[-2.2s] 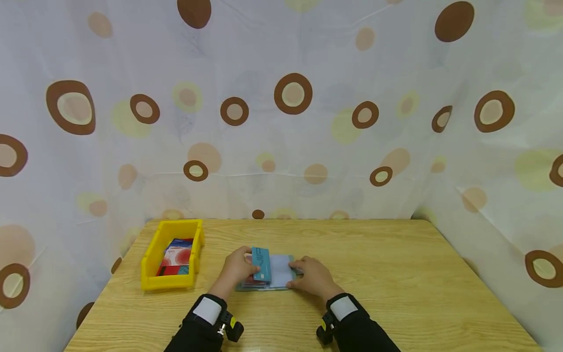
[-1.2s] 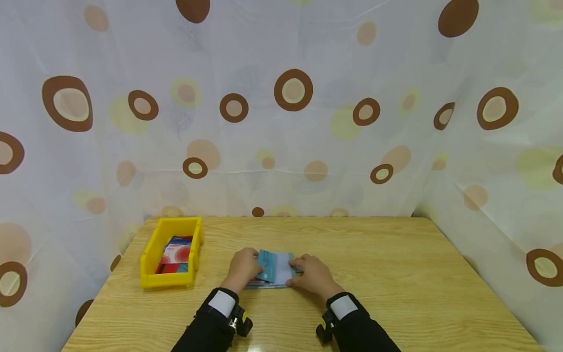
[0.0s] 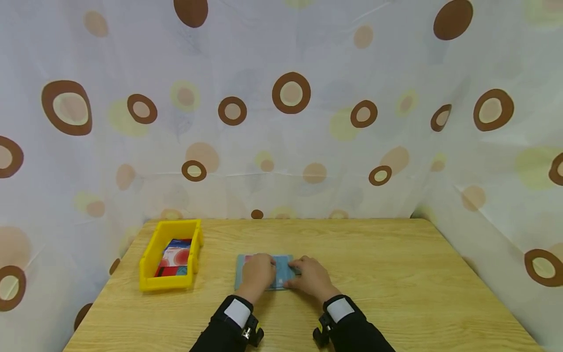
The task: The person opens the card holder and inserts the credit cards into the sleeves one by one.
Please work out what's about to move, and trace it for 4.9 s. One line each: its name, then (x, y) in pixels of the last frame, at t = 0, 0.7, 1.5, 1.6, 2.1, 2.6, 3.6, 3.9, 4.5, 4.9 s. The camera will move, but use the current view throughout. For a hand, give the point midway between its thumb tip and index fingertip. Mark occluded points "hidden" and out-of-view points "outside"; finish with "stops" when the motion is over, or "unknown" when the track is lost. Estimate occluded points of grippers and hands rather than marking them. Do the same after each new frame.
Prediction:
gray-green card holder with clear sleeves: (267, 273) (276, 273) (282, 274) stops
teal credit card: (283, 271) (289, 272) (294, 274) (295, 272) (273, 268) stops
left hand: (279, 262) (274, 274) (280, 277) (281, 277) (279, 275) (276, 278) (246, 236) (195, 227) (193, 256) (190, 256)
right hand: (292, 270) (295, 263) (301, 262) (301, 257) (284, 259) (283, 271) (298, 271) stops

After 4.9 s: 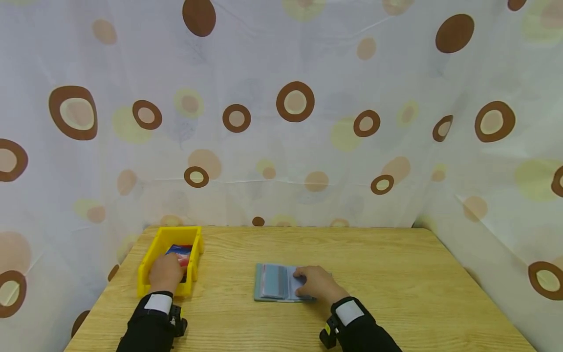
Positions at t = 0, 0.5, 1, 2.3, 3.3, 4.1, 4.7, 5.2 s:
white credit card with red circles: (181, 260) (183, 264) (184, 262) (252, 256) (298, 276) (283, 280) (278, 280) (275, 280)
left hand: (189, 263) (188, 263) (192, 257) (259, 248) (279, 286) stops
right hand: (300, 280) (300, 280) (300, 280) (283, 263) (309, 274) (294, 278) (295, 271) (289, 270)

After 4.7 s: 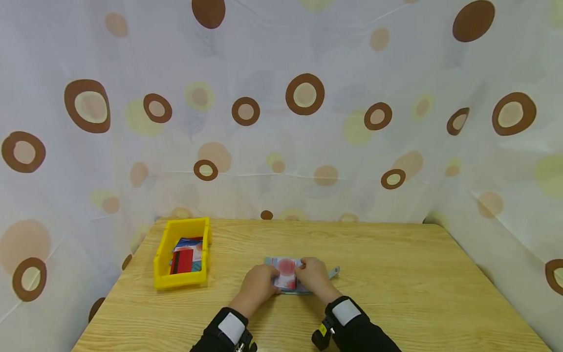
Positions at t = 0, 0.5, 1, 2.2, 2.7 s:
gray-green card holder with clear sleeves: (293, 276) (292, 275) (292, 275) (277, 274) (276, 274)
white credit card with red circles: (286, 274) (283, 273) (281, 273) (265, 271) (265, 271)
left hand: (286, 280) (286, 278) (286, 280) (268, 276) (248, 246)

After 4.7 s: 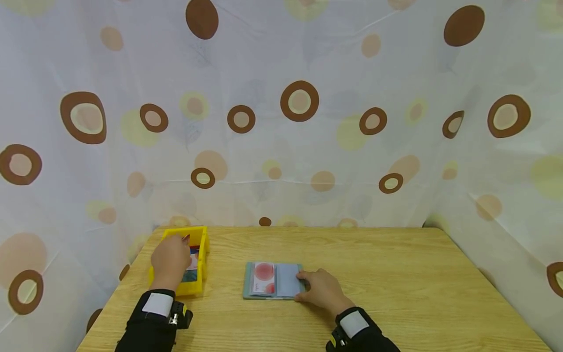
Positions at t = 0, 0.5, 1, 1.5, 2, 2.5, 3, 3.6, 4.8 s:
gray-green card holder with clear sleeves: (274, 281) (274, 280) (277, 281) (277, 281) (278, 281) (276, 281) (275, 281) (285, 279) (295, 281)
white credit card with red circles: (185, 240) (236, 230) (268, 280) (269, 278) (279, 279) (287, 279) (290, 279) (297, 278) (306, 280)
left hand: (197, 244) (245, 227) (271, 265) (270, 265) (279, 267) (284, 265) (290, 266) (277, 278) (287, 285)
right hand: (301, 283) (301, 283) (301, 283) (301, 282) (301, 282) (301, 282) (302, 278) (307, 280) (315, 273)

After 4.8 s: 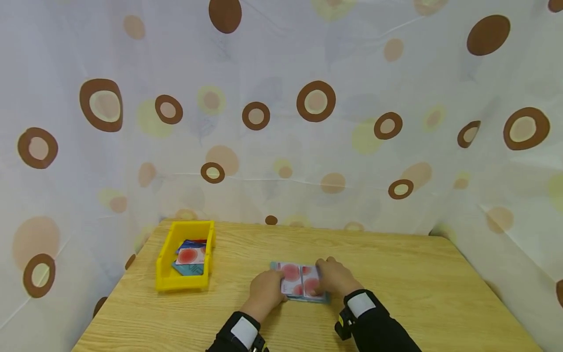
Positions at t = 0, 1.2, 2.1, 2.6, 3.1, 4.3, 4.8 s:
white credit card with red circles: (311, 282) (294, 277) (289, 279) stops
white credit card with red circles: (191, 255) (191, 255) (191, 255) (191, 255) hidden (196, 257) (224, 224)
left hand: (292, 285) (291, 285) (291, 283) (284, 273) unknown
right hand: (320, 275) (297, 265) (300, 279) (307, 283) (305, 284) stops

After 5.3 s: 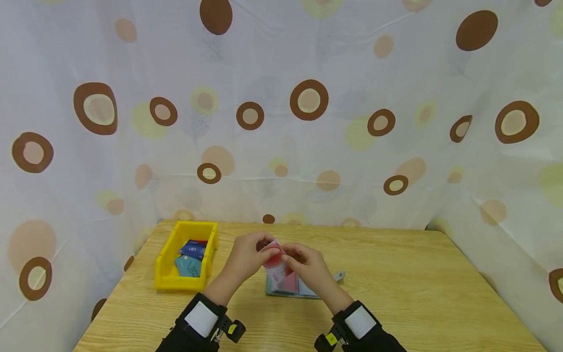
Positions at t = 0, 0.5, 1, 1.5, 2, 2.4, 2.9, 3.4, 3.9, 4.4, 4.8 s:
gray-green card holder with clear sleeves: (296, 283) (296, 280) (298, 279) (295, 280) (297, 279) (296, 279) (296, 278) (292, 279) (279, 281) (294, 282) (293, 281)
white credit card with red circles: (274, 262) (308, 265) (312, 275) (304, 280) (308, 272) (296, 276) (286, 275) (282, 276) (267, 276) hidden hidden
left hand: (283, 244) (287, 258) (288, 284) (287, 285) (287, 283) (286, 285) (288, 283) (279, 284) (265, 266) unknown
right hand: (287, 250) (319, 260) (324, 270) (316, 274) (322, 267) (310, 270) (303, 274) (314, 266) (322, 272) (313, 269) (301, 275)

